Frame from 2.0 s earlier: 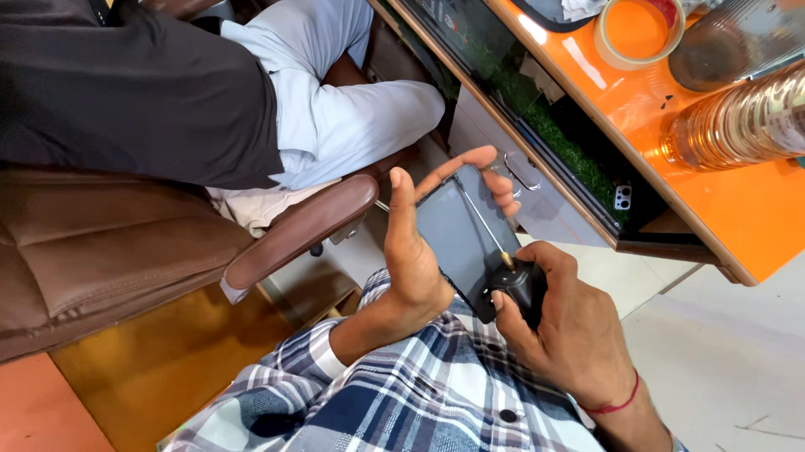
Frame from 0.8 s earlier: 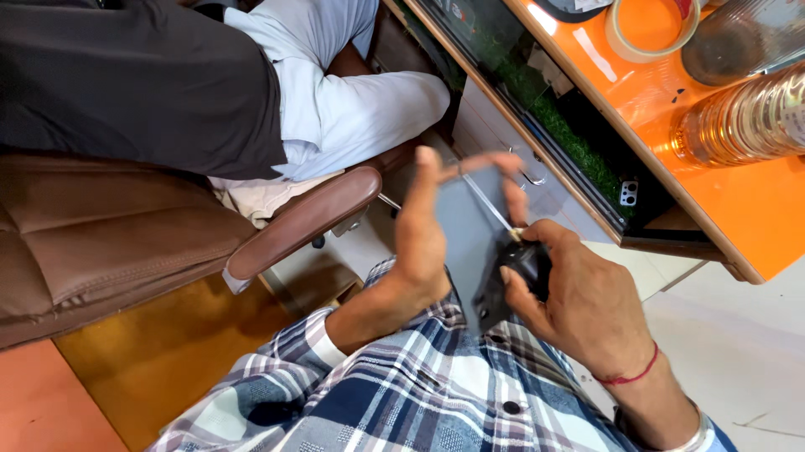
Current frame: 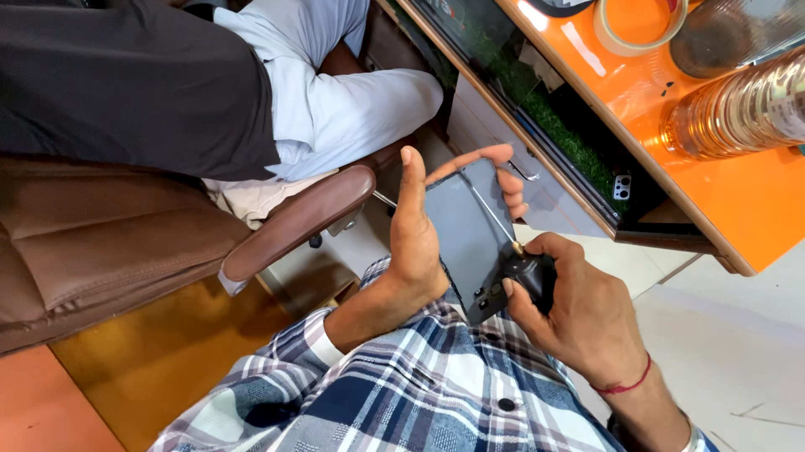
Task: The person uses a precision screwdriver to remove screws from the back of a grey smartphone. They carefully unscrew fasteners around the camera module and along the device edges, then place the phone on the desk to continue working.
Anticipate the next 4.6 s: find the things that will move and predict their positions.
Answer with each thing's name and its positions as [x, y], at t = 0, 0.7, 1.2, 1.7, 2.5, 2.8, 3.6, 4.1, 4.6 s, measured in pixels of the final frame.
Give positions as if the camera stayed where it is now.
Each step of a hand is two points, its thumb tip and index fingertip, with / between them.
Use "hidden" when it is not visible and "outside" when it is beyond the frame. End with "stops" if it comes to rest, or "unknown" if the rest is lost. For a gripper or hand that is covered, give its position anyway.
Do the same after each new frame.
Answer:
left hand: [401, 149]/[505, 154] [401, 151]/[502, 153] [399, 150]/[501, 152] [404, 149]/[505, 156] [421, 154]/[517, 166] [407, 151]/[506, 159] [409, 154]/[508, 159] [413, 154]/[511, 161] [426, 157]/[520, 171]

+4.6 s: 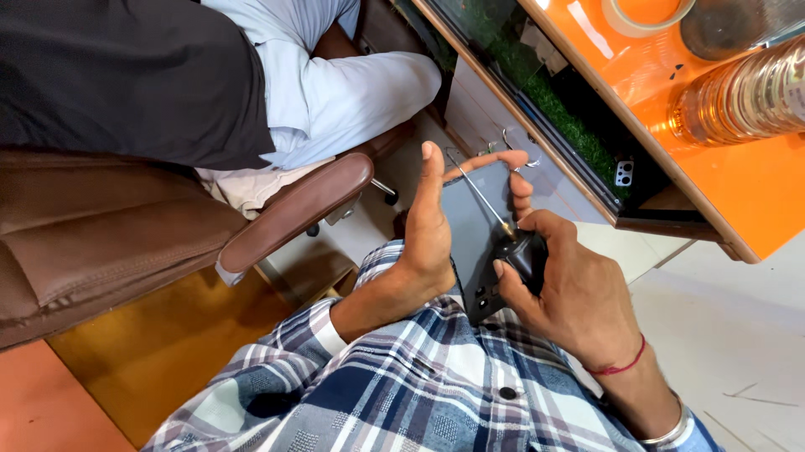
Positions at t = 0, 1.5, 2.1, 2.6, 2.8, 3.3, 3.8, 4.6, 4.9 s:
grey smartphone back panel: [479, 239] [471, 221] [472, 222] [475, 222] [475, 224] [473, 230] [476, 227] [480, 232] [477, 224]
black electric precision screwdriver: [523, 256] [506, 274] [509, 275] [508, 272] [510, 273] [511, 272] [502, 276] [507, 272] [505, 284]
left hand: [424, 145]/[519, 159] [383, 140]/[505, 141] [384, 136]/[509, 148] [393, 136]/[515, 146] [395, 134]/[515, 158] [399, 136]/[515, 159] [397, 140]/[516, 155] [400, 140]/[524, 161] [387, 135]/[513, 154]
right hand: [500, 270]/[537, 218] [486, 287]/[519, 235] [489, 287]/[522, 237] [487, 287]/[520, 235] [488, 287]/[522, 238] [491, 287]/[525, 235] [479, 288]/[515, 240] [485, 283]/[521, 236] [485, 293]/[520, 248]

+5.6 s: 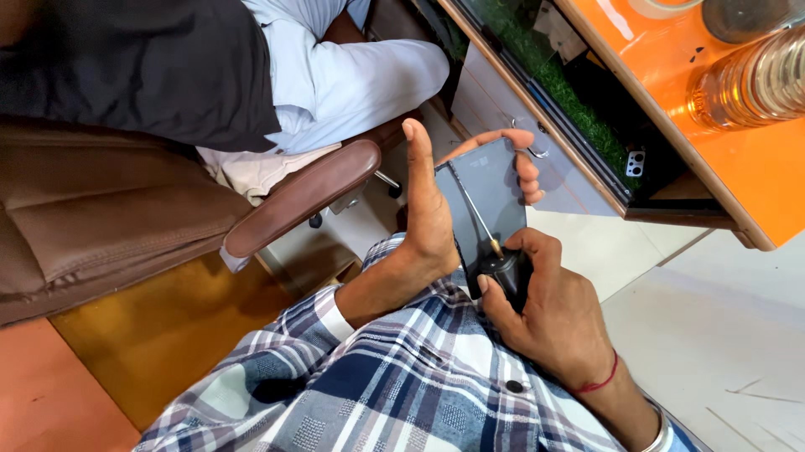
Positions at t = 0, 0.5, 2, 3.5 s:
left hand: [399, 124]/[525, 139] [399, 123]/[522, 138] [380, 125]/[507, 139] [415, 117]/[514, 152]

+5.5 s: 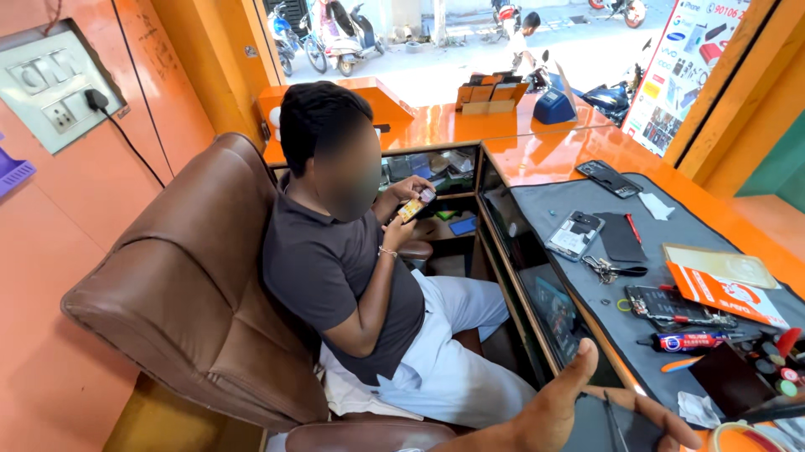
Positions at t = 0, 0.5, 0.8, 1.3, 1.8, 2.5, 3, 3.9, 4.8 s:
grey smartphone back panel: [610, 429] [617, 421] [618, 429] [596, 423] [599, 420] [600, 419] [597, 421] [602, 426] [591, 440]
left hand: [575, 353]/[644, 403] [573, 339]/[666, 428] [576, 345]/[669, 430] [571, 297]/[675, 389] [565, 298]/[676, 387] [565, 296]/[674, 384] [565, 300]/[672, 388] [559, 305]/[669, 391] [606, 379]/[616, 396]

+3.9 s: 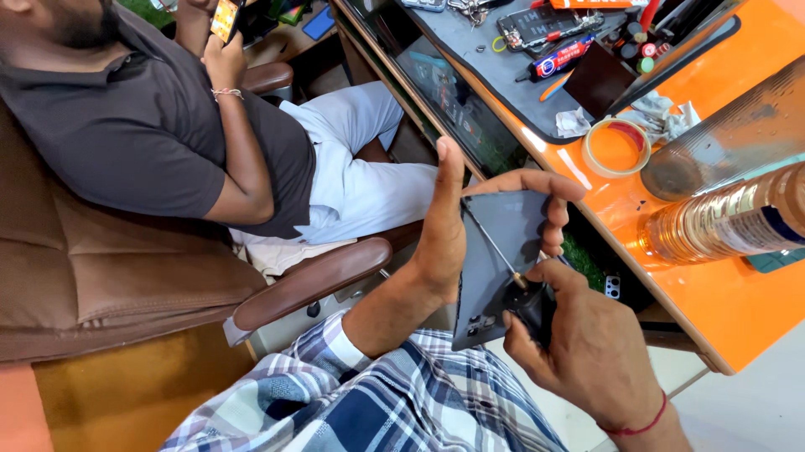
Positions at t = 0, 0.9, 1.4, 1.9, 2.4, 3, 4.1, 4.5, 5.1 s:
grey smartphone back panel: [502, 264] [496, 273] [481, 260] [503, 259] [542, 241] [480, 193] [503, 266] [499, 265] hidden
black electric precision screwdriver: [533, 309] [513, 319] [502, 312] [515, 315] [554, 352] [572, 368] [518, 340] [514, 324] [501, 353]
left hand: [431, 142]/[565, 199] [503, 206]/[516, 219] [490, 190]/[498, 202] [523, 178]/[527, 190] [556, 160]/[558, 173] [489, 96]/[496, 108] [518, 204]/[525, 211] [514, 197]/[517, 203] [539, 271]/[538, 280]
right hand: [509, 324]/[541, 278] [491, 316]/[530, 285] [481, 310]/[523, 280] [491, 310]/[538, 288] [585, 305]/[527, 280] [575, 329]/[578, 309] [510, 319]/[524, 292] [496, 314]/[530, 288] [501, 335]/[523, 316]

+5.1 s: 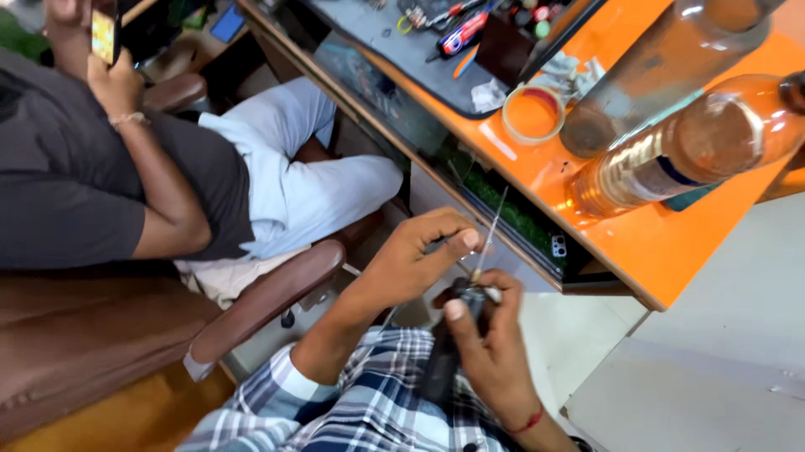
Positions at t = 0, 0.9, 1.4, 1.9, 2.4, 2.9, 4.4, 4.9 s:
black electric precision screwdriver: [455, 329] [392, 385] [410, 376] [424, 377] [425, 375] [437, 370] [415, 367] [413, 370]
left hand: [469, 242]/[473, 250] [518, 344]/[489, 366] [518, 329]/[501, 357] [525, 354]/[484, 368] [537, 361]/[486, 366] [542, 360]/[509, 375] [507, 334]/[480, 358] [514, 348]/[472, 360]
right hand: [450, 312]/[473, 285] [545, 350]/[558, 331] [547, 322]/[572, 316] [608, 323]/[611, 316] [561, 365]/[587, 359] [581, 337]/[608, 345] [662, 316]/[659, 318] [553, 345]/[546, 335]

